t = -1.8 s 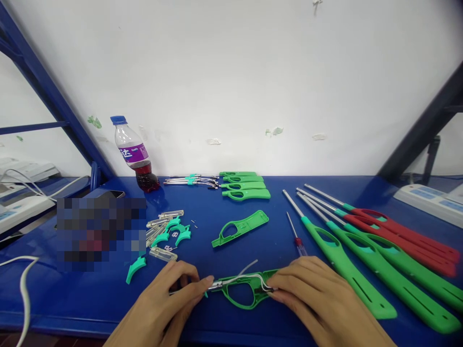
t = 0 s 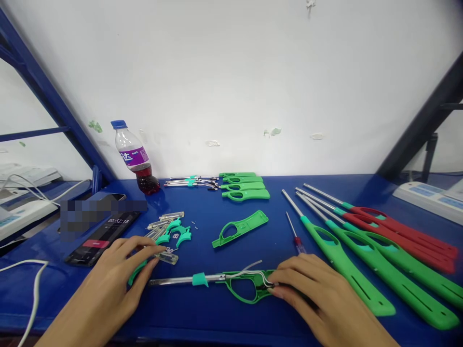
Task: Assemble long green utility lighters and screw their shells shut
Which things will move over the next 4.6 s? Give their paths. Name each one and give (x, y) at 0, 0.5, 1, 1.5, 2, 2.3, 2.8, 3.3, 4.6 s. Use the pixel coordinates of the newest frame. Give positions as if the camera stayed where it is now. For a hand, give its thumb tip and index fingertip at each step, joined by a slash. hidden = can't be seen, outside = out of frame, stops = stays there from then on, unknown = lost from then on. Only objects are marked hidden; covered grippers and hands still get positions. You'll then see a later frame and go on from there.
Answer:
teal plastic trigger: (136, 271) (138, 270) (138, 268) (185, 274) (247, 281) (253, 284) (254, 282) (256, 282) (258, 282)
left hand: (160, 257)/(166, 252) (162, 242)/(163, 244) (134, 264)/(136, 260) unknown
right hand: (274, 284)/(267, 288) (274, 287)/(267, 287) (275, 287)/(268, 287) (275, 287)/(269, 287) (274, 286)/(268, 287) (276, 285)/(270, 288) (275, 284)/(271, 290) stops

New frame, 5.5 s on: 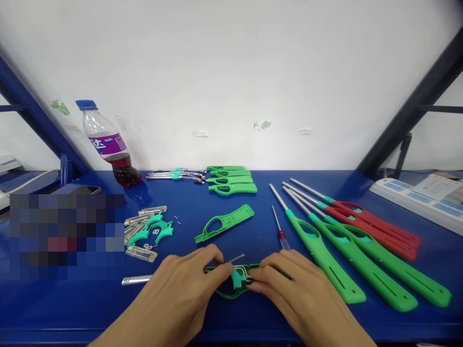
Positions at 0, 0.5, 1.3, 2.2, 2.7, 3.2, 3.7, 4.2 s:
metal nozzle tube with teal collar and wires: (143, 280) (143, 280) (143, 280) (143, 280) (143, 280) (193, 275) (121, 281) (110, 303)
teal plastic trigger: (237, 278) (235, 278) (234, 279) (233, 280) (232, 279) (228, 282) stops
left hand: (197, 273)/(233, 274) (199, 276)/(231, 277) (219, 284)/(226, 290) (217, 286)/(228, 290) (215, 287)/(228, 288) (188, 267)/(202, 275) (204, 277)/(216, 276) (208, 281)/(223, 284)
right hand: (254, 281)/(251, 283) (259, 283)/(248, 283) (251, 283)/(255, 292) (252, 283)/(246, 286) (254, 283)/(243, 281) (258, 279)/(247, 282) (255, 282)/(245, 274) (245, 286)/(232, 276)

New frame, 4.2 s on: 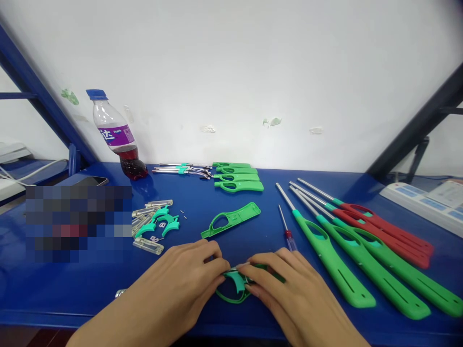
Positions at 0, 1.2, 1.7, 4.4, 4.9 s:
metal nozzle tube with teal collar and wires: (122, 293) (124, 292) (124, 292) (168, 283) (168, 283)
clear plastic fuel tank: (148, 246) (148, 246) (148, 246) (253, 287) (253, 278)
left hand: (213, 276)/(229, 280) (218, 277)/(228, 285) (218, 274)/(225, 285) (224, 277)/(243, 252) (146, 242)/(143, 248)
right hand: (254, 284)/(239, 272) (255, 284)/(242, 274) (254, 284)/(242, 274) (266, 287)/(254, 278) (265, 283)/(253, 272)

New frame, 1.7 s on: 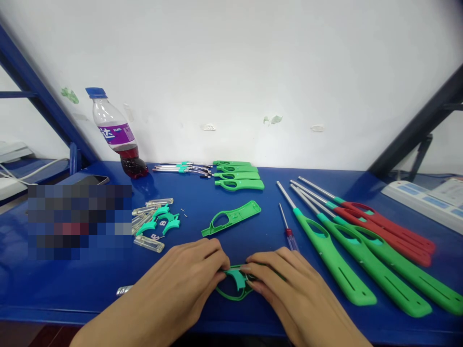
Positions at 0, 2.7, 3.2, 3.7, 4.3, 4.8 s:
metal nozzle tube with teal collar and wires: (125, 289) (169, 281) stops
clear plastic fuel tank: (149, 244) (253, 285) (253, 277) (254, 274) (258, 270) (257, 271)
left hand: (219, 272)/(226, 282) (225, 274)/(244, 250) (147, 240)/(144, 246) (147, 236)/(145, 244) (205, 259)/(204, 272) (224, 252)/(232, 262)
right hand: (255, 282)/(242, 272) (266, 285)/(255, 275) (265, 281)/(253, 270) (266, 278)/(254, 267) (272, 279)/(260, 267) (277, 277)/(255, 264)

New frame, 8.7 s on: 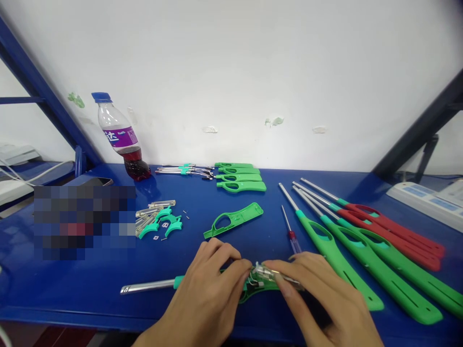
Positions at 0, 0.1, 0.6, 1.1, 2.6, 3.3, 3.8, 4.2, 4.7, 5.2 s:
metal nozzle tube with teal collar and wires: (168, 283) (168, 284) (168, 283) (167, 284) (164, 291) (141, 299) (202, 277) (201, 277) (201, 269) (201, 264)
clear plastic fuel tank: (276, 277) (276, 277) (274, 277) (271, 275) (270, 274) (269, 270) stops
left hand: (241, 266)/(255, 272) (238, 267)/(255, 272) (237, 268)/(255, 275) (237, 268)/(255, 277) (240, 265)/(254, 274) (222, 268)/(241, 259) (200, 263)/(204, 286) (197, 273)/(200, 286) (184, 269)/(206, 274) (186, 269)/(213, 258)
right hand: (283, 278)/(268, 268) (282, 277)/(268, 267) (281, 281)/(265, 271) (280, 278)/(262, 269) (280, 278)/(263, 268) (280, 277)/(263, 264) (276, 278)/(263, 263) (276, 274)/(262, 261) stops

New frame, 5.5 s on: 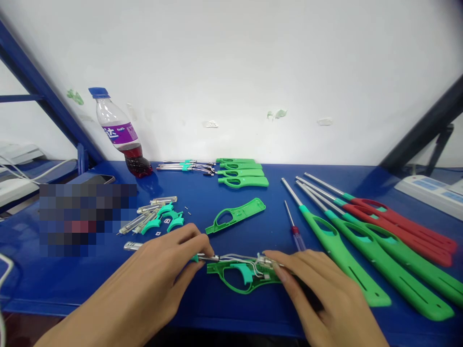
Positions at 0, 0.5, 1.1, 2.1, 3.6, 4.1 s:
metal nozzle tube with teal collar and wires: (197, 257) (209, 258) (135, 252) (135, 254) (209, 260) (213, 264)
left hand: (199, 256)/(209, 262) (199, 261)/(224, 254) (210, 260)/(219, 267) (215, 255)/(223, 264) (208, 261)/(222, 266) (201, 265)/(225, 270)

